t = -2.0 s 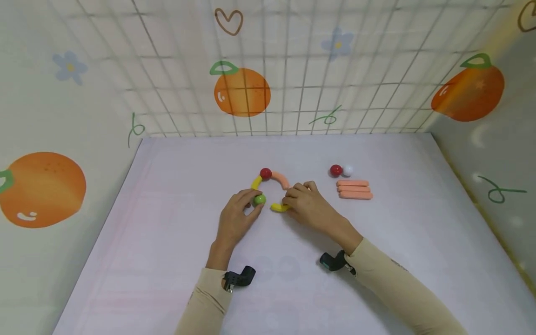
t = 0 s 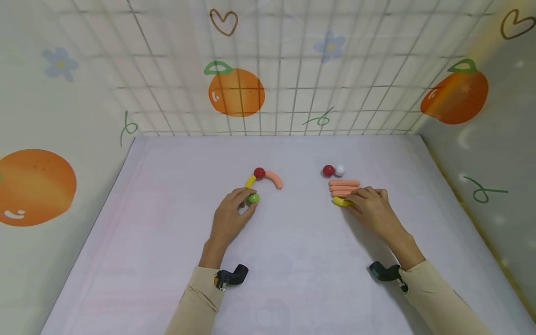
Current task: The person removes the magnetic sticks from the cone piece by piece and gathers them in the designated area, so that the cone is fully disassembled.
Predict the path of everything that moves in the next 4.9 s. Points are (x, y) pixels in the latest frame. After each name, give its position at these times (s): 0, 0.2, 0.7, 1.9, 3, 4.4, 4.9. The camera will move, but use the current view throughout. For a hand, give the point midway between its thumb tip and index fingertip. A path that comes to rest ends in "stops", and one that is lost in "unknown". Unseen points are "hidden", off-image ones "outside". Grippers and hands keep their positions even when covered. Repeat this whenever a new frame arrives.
green magnetic ball: (253, 198) (254, 199) (278, 210) (300, 204) (354, 167) (350, 170) (350, 170)
yellow curved magnetic stick: (250, 183) (249, 184) (264, 205) stops
red magnetic ball: (260, 173) (260, 173) (261, 186) (259, 188) (259, 188) (251, 195) (252, 196)
pink curved magnetic stick: (276, 179) (276, 179) (277, 181) (274, 182) (274, 182) (260, 181) (260, 182)
left hand: (255, 199) (255, 199) (257, 199) (261, 207) (263, 208) (253, 195) (254, 196)
right hand: (345, 204) (344, 205) (311, 216) (298, 206) (353, 169) (285, 201) (265, 209)

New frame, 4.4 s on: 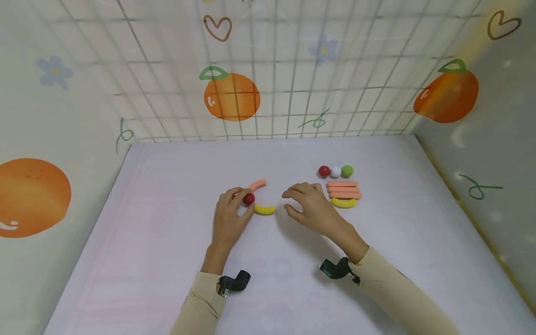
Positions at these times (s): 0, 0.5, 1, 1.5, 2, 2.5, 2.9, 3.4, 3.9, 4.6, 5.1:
yellow curved magnetic stick: (264, 210) (261, 210) (266, 214) (293, 206) (320, 209) (343, 211) stops
red magnetic ball: (249, 198) (250, 199) (250, 199) (251, 198) (251, 198) (251, 198) (251, 199) (251, 198) (251, 199) (252, 199) (266, 204)
pink curved magnetic stick: (257, 184) (257, 185) (260, 186) (260, 184) (261, 185) (261, 185) (260, 185) (261, 184) (261, 184) (261, 185) (253, 195)
right hand: (283, 203) (263, 212) (269, 215) (295, 210) (320, 212) (344, 213) (345, 213) (342, 211) (315, 213) (300, 209) (291, 211)

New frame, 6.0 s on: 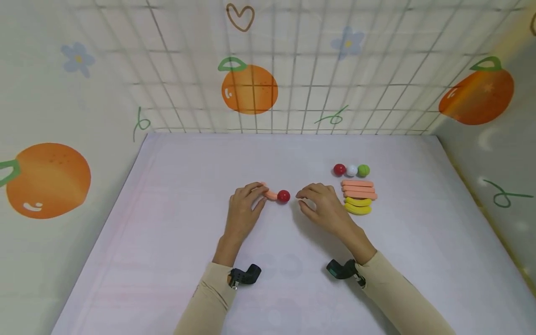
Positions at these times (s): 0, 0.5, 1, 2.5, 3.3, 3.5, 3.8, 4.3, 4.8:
red magnetic ball: (283, 196) (283, 200) (284, 205) (285, 206) (304, 205) (316, 198) (336, 190) (355, 181) (369, 173)
right hand: (296, 201) (288, 200) (285, 200) (282, 207) (301, 206) (313, 200) (331, 191) (350, 182) (365, 174)

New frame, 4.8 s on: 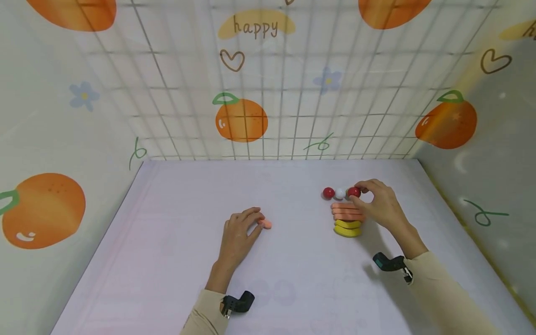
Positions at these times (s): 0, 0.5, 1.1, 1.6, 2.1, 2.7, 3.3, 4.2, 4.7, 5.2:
pink curved magnetic stick: (265, 223) (264, 223) (264, 223) (264, 221) (262, 219) (262, 217) (298, 212) (348, 244) (356, 255) (355, 259)
right hand: (352, 193) (362, 189) (359, 194) (329, 196) (273, 218) (266, 220) (304, 218) (344, 235) (358, 255) (357, 260)

